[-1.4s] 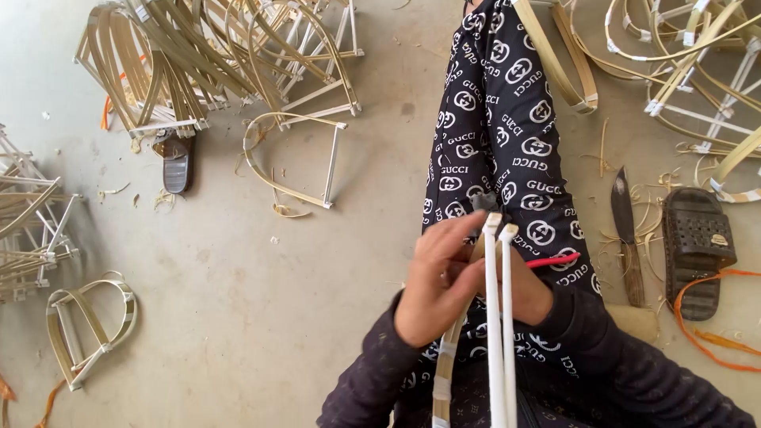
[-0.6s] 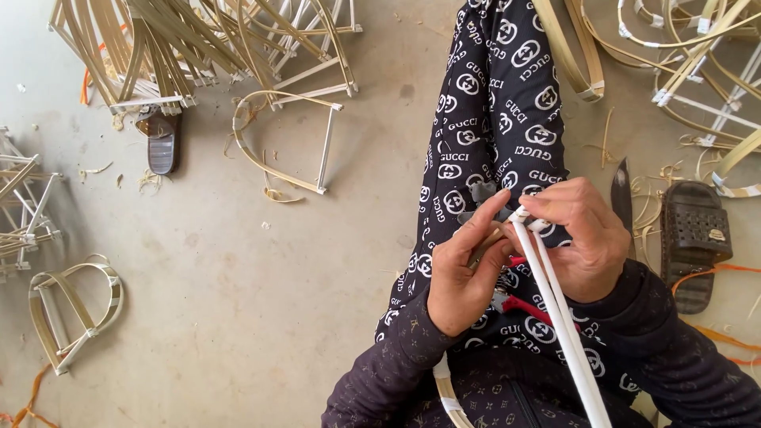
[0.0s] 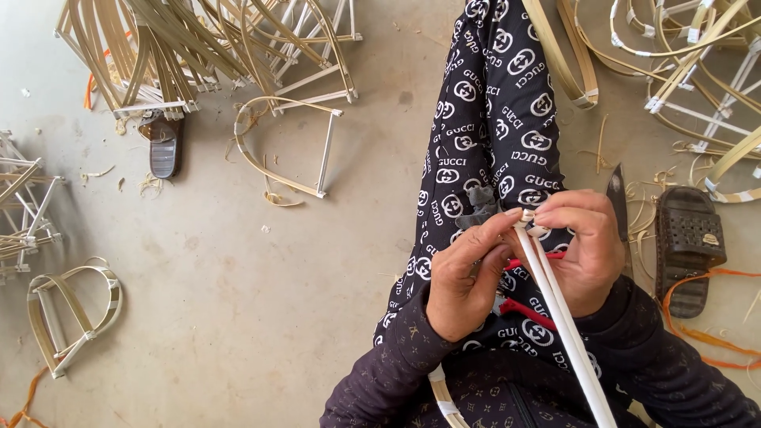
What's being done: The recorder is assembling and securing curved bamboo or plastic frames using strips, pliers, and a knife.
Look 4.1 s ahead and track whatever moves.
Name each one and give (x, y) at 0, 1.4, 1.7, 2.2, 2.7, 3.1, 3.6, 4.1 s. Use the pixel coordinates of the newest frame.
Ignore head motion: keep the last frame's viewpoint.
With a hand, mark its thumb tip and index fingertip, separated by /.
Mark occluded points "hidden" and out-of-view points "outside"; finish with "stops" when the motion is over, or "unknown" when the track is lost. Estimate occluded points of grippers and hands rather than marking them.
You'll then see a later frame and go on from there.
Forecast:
curved bamboo frame with white rods: (561, 321) (563, 329) (563, 329) (557, 320) (441, 331) (496, 361) (500, 374) (508, 364)
left hand: (504, 246)/(514, 210) (496, 257)/(525, 227) (499, 257)/(526, 228) (499, 248)/(510, 221) (494, 261)/(521, 236) (503, 306)/(525, 285) (504, 327)/(527, 315) (510, 304)/(532, 285)
right hand: (502, 234)/(548, 215) (503, 254)/(545, 237) (504, 255)/(553, 229) (499, 252)/(528, 210) (546, 243)/(526, 212) (545, 305)/(535, 290) (577, 364)/(594, 343) (544, 309)/(550, 292)

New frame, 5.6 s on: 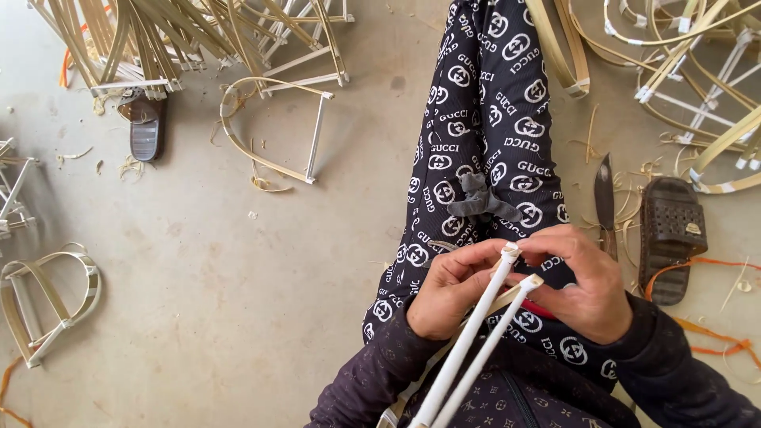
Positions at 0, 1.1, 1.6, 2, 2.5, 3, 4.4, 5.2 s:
curved bamboo frame with white rods: (470, 339) (522, 355) (536, 360) (526, 358) (539, 362) (519, 360) (533, 370) (520, 367)
left hand: (496, 271)/(514, 247) (511, 292)/(531, 267) (522, 312)/(548, 299) (524, 297)/(540, 286) (512, 293)/(536, 282) (501, 289)/(524, 275) (541, 322)/(552, 282) (514, 294)/(540, 295)
right hand: (514, 282)/(527, 243) (541, 290)/(525, 263) (531, 272)/(539, 264) (542, 261)/(552, 248) (549, 281)/(563, 279) (588, 283)/(607, 288) (573, 156)/(577, 193) (535, 175)/(541, 210)

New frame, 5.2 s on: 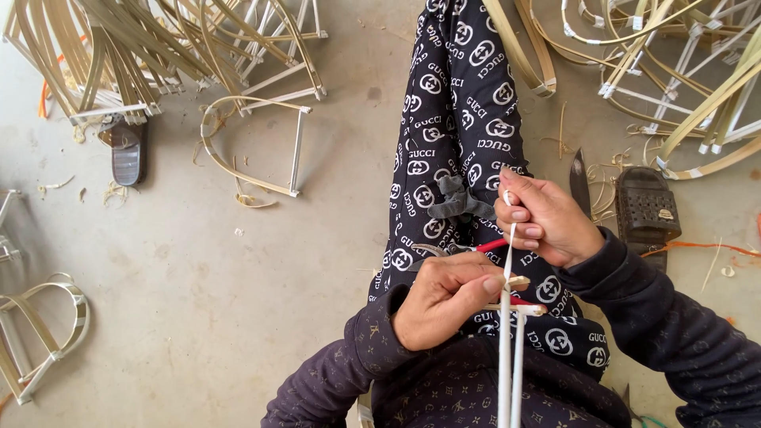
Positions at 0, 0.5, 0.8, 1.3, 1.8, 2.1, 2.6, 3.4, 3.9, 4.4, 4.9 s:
curved bamboo frame with white rods: (508, 357) (519, 365) (525, 369) (496, 348) (537, 357) (532, 354) (517, 343) (515, 331) (524, 335) (501, 274) (476, 224)
left hand: (495, 284)/(520, 283) (499, 313)/(536, 305) (520, 323)/(539, 310) (480, 276)/(497, 259) (506, 288)/(529, 293) (518, 297)/(544, 283) (501, 282)/(524, 269) (493, 251)/(514, 234) (508, 265)/(532, 246) (489, 231)/(511, 215) (465, 207)/(474, 192)
right hand: (508, 172)/(517, 205) (502, 174)/(511, 204) (481, 168)/(493, 200) (560, 259)/(561, 289) (527, 251)/(535, 278) (586, 165)/(585, 203) (570, 198)/(571, 223) (546, 261)/(541, 241) (542, 212)/(528, 225) (532, 215)/(524, 229) (511, 230)/(501, 219)

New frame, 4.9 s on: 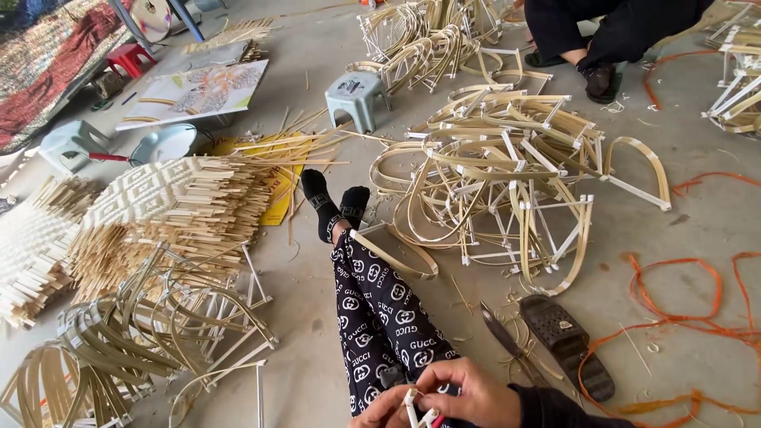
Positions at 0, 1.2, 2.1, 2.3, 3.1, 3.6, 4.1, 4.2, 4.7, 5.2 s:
curved bamboo frame with white rods: (415, 414) outside outside outside outside outside outside outside (413, 424) outside
left hand: (410, 403)/(413, 387) (419, 408)/(426, 385) (426, 411)/(431, 386) (424, 409)/(427, 384) (423, 411)/(427, 388) (423, 425)/(430, 404) (433, 422)/(437, 402) (428, 421)/(431, 398) (414, 427)/(418, 399) outside/(449, 423)
right hand: (425, 404)/(419, 399) (469, 392)/(452, 395) (450, 397)/(447, 389) (442, 398)/(445, 387) (438, 399)/(438, 385) (424, 413)/(419, 405) (425, 421)/(429, 416) (419, 416)/(422, 408) (420, 416)/(430, 396) outside/(447, 421)

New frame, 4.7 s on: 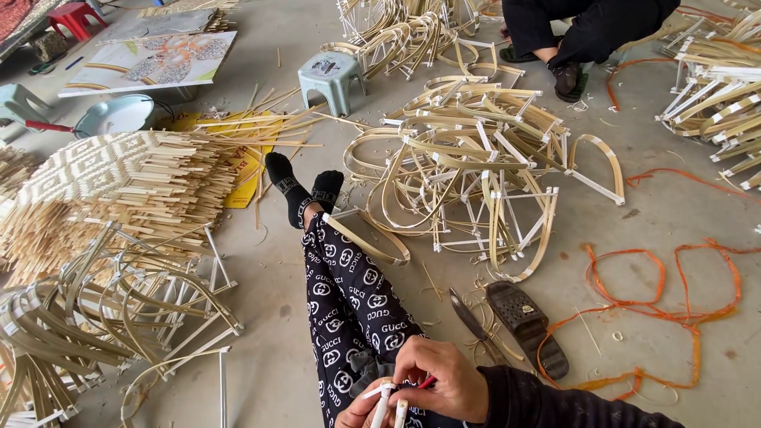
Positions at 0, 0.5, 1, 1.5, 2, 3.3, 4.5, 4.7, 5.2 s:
curved bamboo frame with white rods: (384, 408) outside outside outside outside outside outside outside outside
teal-handled scissors: hidden hidden hidden outside outside outside (520, 408) (527, 413) outside
left hand: (383, 410)/(387, 383) (406, 426)/(420, 405) outside/(434, 419) outside outside outside outside/(413, 382) outside/(412, 382) outside
right hand: (393, 401)/(403, 380) (422, 420)/(420, 404) (433, 417)/(413, 395) outside/(410, 418) outside outside outside/(509, 391) outside/(517, 398) outside

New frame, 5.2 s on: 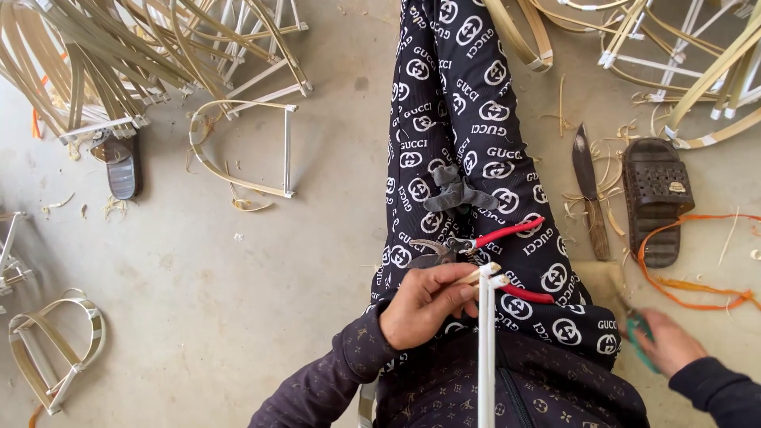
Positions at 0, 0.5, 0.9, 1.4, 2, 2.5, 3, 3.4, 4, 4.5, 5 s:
curved bamboo frame with white rods: (486, 351) (474, 343) (467, 343) (503, 371) (505, 387) (449, 355) (449, 354) (462, 361) (360, 252) (458, 255) (431, 330)
red-handled pruning shears: (470, 252) (470, 252) (470, 252) (470, 252) (470, 252) (460, 245) (500, 278) (499, 289) (480, 259) (459, 278) (459, 278)
teal-handled scissors: (639, 331) hidden hidden hidden hidden (608, 353) stops
left hand: (468, 289)/(487, 275) (477, 275)/(491, 259) (466, 270)/(476, 247) (481, 315)/(494, 305) (499, 338)/(505, 331) (444, 285)/(455, 257) (443, 287)/(450, 264) (457, 297)/(472, 280) (298, 224)/(283, 187) (413, 350)/(386, 277) (451, 256)/(465, 232)
right hand: (625, 327)/(645, 319) (504, 278)/(496, 225) (489, 258)/(475, 236) (508, 310)/(504, 300) (513, 333)/(523, 344) (483, 288)/(451, 216) (529, 304)/(493, 239) (516, 299)/(486, 244) (472, 315)/(468, 220) (481, 226)/(456, 224) (453, 290)/(439, 270)

